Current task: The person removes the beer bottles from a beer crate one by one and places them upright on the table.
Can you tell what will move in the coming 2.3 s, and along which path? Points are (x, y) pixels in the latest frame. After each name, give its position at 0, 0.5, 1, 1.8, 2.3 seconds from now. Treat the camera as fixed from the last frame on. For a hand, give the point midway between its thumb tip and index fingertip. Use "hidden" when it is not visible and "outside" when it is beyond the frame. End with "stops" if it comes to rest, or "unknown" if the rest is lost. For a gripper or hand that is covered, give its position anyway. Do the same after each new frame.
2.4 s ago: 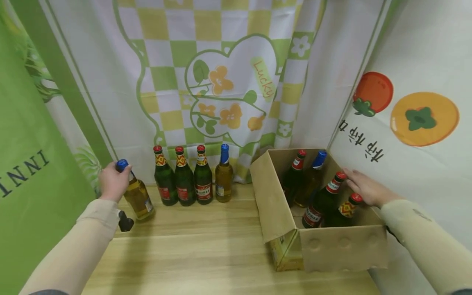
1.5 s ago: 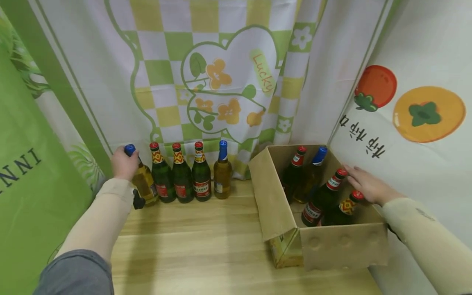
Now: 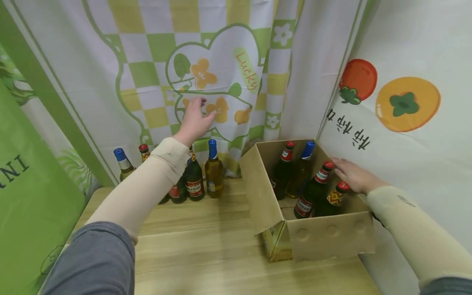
green beer bottle with red neck label: (282, 171) (282, 171) (282, 177) (281, 185) (294, 156)
left hand: (215, 108) (283, 134) (300, 151) (291, 156) (305, 113)

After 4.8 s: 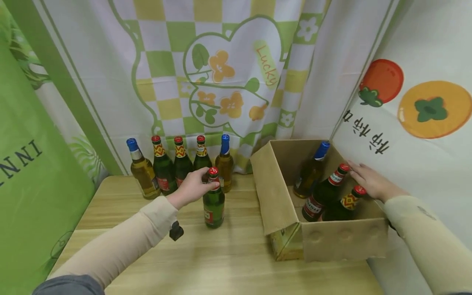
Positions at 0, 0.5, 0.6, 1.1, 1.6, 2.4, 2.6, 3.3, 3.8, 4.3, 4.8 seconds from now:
green beer bottle with red neck label: (214, 201) (214, 192) (214, 190) (217, 184) (217, 182) (237, 178) stops
left hand: (221, 178) (224, 169) (224, 167) (225, 163) (226, 158) (247, 138) (272, 144) (359, 180) (371, 193) (360, 204) (359, 198)

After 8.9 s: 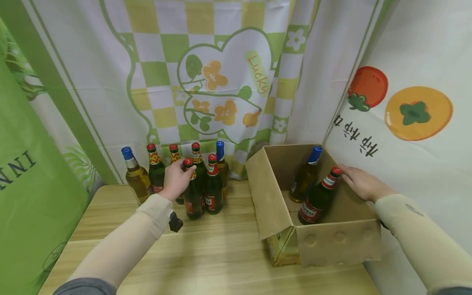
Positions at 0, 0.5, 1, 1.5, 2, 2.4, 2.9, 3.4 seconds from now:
green beer bottle with yellow neck label: (192, 193) (193, 190) (211, 189) stops
green Wusu beer bottle with red and white label: (318, 198) (318, 198) (318, 198) (318, 198) (318, 198) (321, 199) (317, 206) (303, 192)
left hand: (198, 167) (197, 165) (214, 138) (298, 138) (333, 158) (343, 173) (339, 186) (328, 164)

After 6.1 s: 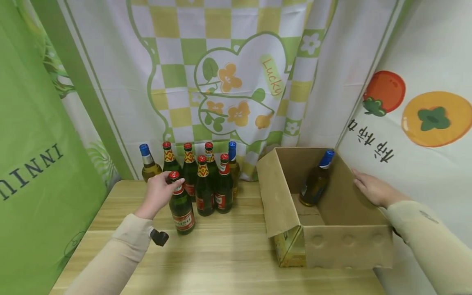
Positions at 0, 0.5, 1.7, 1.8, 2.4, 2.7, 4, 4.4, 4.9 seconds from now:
green Wusu beer bottle with red and white label: (181, 206) (181, 196) (183, 190) stops
amber beer bottle with blue cap: (316, 180) (316, 180) (316, 180) (316, 180) (316, 180) (316, 180) (327, 180) (325, 180) (325, 186)
left hand: (185, 180) (186, 170) (188, 166) (188, 165) (190, 150) (218, 129) (339, 143) (337, 155) (338, 168)

